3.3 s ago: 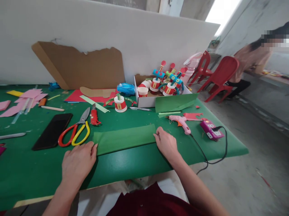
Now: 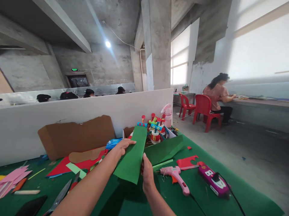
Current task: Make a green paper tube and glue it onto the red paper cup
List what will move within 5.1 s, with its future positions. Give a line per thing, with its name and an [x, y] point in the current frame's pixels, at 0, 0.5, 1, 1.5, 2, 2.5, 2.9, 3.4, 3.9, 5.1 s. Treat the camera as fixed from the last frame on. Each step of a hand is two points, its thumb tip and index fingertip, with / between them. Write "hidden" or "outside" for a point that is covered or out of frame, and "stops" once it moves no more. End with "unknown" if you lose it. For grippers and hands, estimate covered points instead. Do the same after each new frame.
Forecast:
green paper sheet: [135, 152] [135, 149] [134, 149] [134, 151] outside outside [99, 212] outside outside outside
left hand: [137, 143]/[137, 143] [136, 141]/[136, 140] [136, 140]/[136, 139] [137, 138]/[138, 141] [104, 204]/[98, 204] outside outside/[98, 210] outside outside outside
right hand: [143, 152]/[137, 158] [138, 155]/[135, 157] [138, 155]/[136, 158] [141, 153]/[136, 158] [137, 157]/[137, 156] [125, 189]/[124, 183] [138, 209]/[132, 210] outside outside outside

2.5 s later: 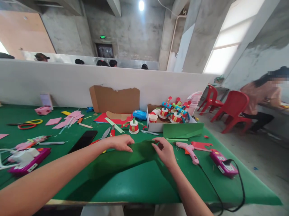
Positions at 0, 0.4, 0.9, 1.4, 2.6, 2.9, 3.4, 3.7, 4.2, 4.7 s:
green paper sheet: [129, 158] [135, 149] [127, 160] [127, 159] [126, 161] [126, 160] stops
left hand: [131, 152]/[126, 148] [127, 155]/[134, 148] [122, 182]/[130, 176] [120, 177]/[120, 183] [132, 175]/[130, 180] stops
right hand: [153, 143]/[152, 140] [161, 157]/[156, 156] [142, 178]/[136, 174] [143, 176]/[142, 180] [146, 173]/[149, 176] [150, 173]/[152, 174] [157, 172]/[156, 177] [157, 171]/[159, 176] stops

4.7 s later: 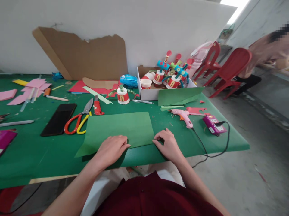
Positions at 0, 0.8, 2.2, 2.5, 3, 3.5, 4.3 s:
left hand: [129, 144]/[124, 149] [129, 144]/[124, 150] [121, 144]/[121, 146] [97, 149]/[96, 153] [89, 147]/[86, 154] [87, 148]/[82, 154] [71, 149]/[75, 150]
right hand: [154, 139]/[155, 141] [153, 142]/[155, 145] [120, 152]/[119, 131] [120, 156]/[113, 141] [119, 162]/[111, 146] unknown

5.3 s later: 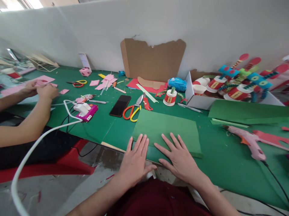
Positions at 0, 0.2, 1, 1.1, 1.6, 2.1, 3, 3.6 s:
left hand: [157, 168]/[149, 139] [147, 163]/[144, 137] [157, 170]/[158, 146] [157, 171]/[157, 145] [147, 159]/[146, 138] [152, 160]/[157, 146] [167, 165]/[169, 148] [141, 159]/[142, 138]
right hand: [159, 160]/[154, 144] [159, 160]/[154, 144] [165, 165]/[163, 146] [171, 168]/[169, 148] [193, 172]/[193, 151] [152, 173]/[157, 145] [184, 176]/[190, 153] [187, 173]/[189, 152]

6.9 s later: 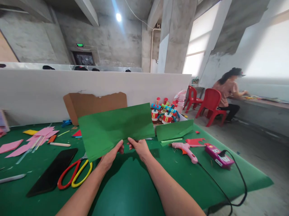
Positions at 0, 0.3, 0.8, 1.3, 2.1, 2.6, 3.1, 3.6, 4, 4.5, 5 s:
green paper sheet: [118, 129] [115, 129] [112, 128] [117, 125] [125, 122] [134, 119] [138, 118] [138, 114] [140, 117] [131, 116] [128, 116]
left hand: [122, 139]/[122, 150] [122, 138]/[122, 148] [117, 137]/[118, 147] [118, 138]/[120, 149] [116, 136]/[118, 146] [111, 133]/[111, 144] [111, 134]/[112, 144] [122, 139]/[123, 146] [121, 140]/[121, 146] [113, 138]/[114, 143] [111, 139]/[110, 143]
right hand: [126, 137]/[128, 142] [134, 133]/[135, 138] [144, 128]/[144, 134] [129, 135]/[130, 144] [129, 134]/[131, 140] [137, 131]/[140, 136] [141, 128]/[143, 134] [124, 140]/[127, 142] [136, 131]/[137, 138] [151, 124]/[152, 131] [158, 123]/[159, 129]

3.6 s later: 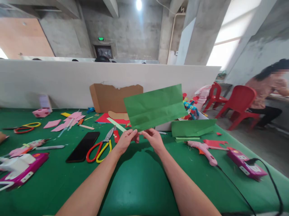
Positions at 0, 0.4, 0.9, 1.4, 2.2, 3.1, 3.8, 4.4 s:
green paper sheet: [156, 108] [157, 111] [149, 109] [146, 109] [161, 119] [154, 113] [154, 120] [152, 121]
red and yellow handled scissors: [102, 147] [102, 147] [102, 147] [102, 147] [105, 145] hidden [144, 165] [147, 162]
left hand: [139, 130]/[139, 137] [138, 131]/[137, 136] [131, 128]/[130, 133] [129, 129]/[127, 132] [104, 147]/[102, 146] unknown
right hand: [141, 131]/[143, 134] [152, 124]/[152, 131] [168, 119]/[168, 126] [176, 119]/[175, 126] [150, 128]/[152, 126] [166, 120]/[163, 118] [172, 119]/[162, 116] [170, 119]/[160, 117]

